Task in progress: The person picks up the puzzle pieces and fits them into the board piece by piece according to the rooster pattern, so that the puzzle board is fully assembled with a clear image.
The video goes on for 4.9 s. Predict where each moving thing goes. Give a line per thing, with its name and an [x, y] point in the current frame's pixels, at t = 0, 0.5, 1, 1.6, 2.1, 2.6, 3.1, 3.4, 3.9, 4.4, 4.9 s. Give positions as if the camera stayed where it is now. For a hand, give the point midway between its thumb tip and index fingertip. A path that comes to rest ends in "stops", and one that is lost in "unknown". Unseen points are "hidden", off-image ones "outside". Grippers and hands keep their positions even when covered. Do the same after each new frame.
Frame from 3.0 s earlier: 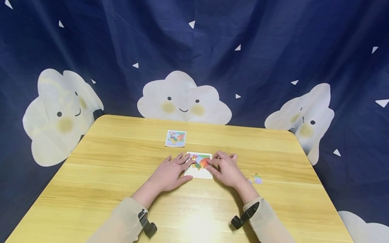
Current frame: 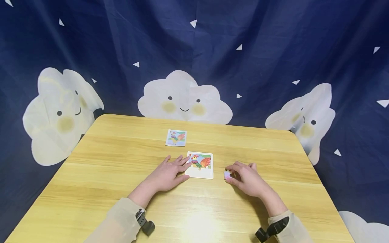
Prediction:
lilac corner puzzle piece: [227, 175] [225, 174] [221, 174] [212, 172] [204, 172] [198, 172] [194, 170] [192, 170] stops
right hand: [225, 176] [223, 175] [218, 175] [209, 173] [201, 172] [195, 172] [191, 170] stops

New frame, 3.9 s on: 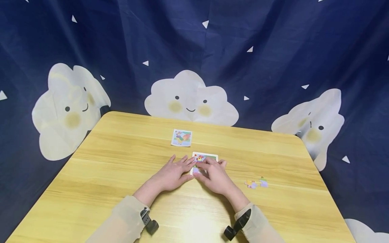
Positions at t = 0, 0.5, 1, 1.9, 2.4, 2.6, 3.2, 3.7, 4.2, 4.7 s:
right hand: [193, 170] [195, 170] [194, 171] [195, 174] [195, 172] [196, 174] [198, 173] [217, 170] [234, 175] [244, 179]

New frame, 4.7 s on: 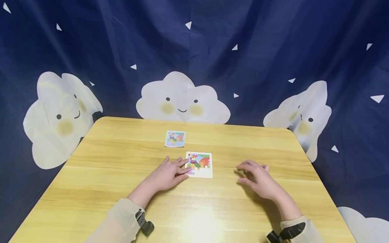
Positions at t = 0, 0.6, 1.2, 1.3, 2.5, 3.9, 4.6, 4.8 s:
yellow and lilac puzzle piece: hidden [246, 182] [244, 178] [244, 178] [233, 176] [204, 171] [199, 171] [198, 171]
right hand: [237, 175] [240, 179] [241, 180] [241, 180] [230, 177] [202, 172] [196, 172] [196, 171]

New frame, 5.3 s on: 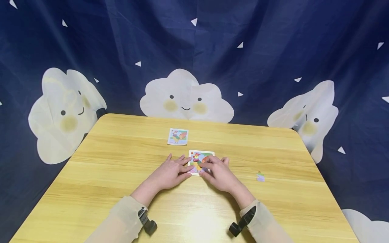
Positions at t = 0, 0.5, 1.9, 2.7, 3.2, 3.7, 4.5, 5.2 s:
right hand: [198, 170] [198, 170] [203, 172] [227, 169] [243, 169] [254, 174] [258, 176] [258, 176]

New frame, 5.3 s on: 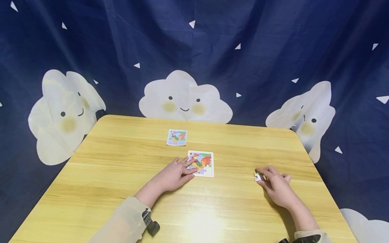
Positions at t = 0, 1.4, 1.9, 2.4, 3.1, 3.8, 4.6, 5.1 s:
green and lilac puzzle piece: [258, 177] [232, 170] [222, 170] [213, 170] [208, 171] stops
right hand: [256, 176] [229, 170] [220, 169] [210, 171] [205, 170] stops

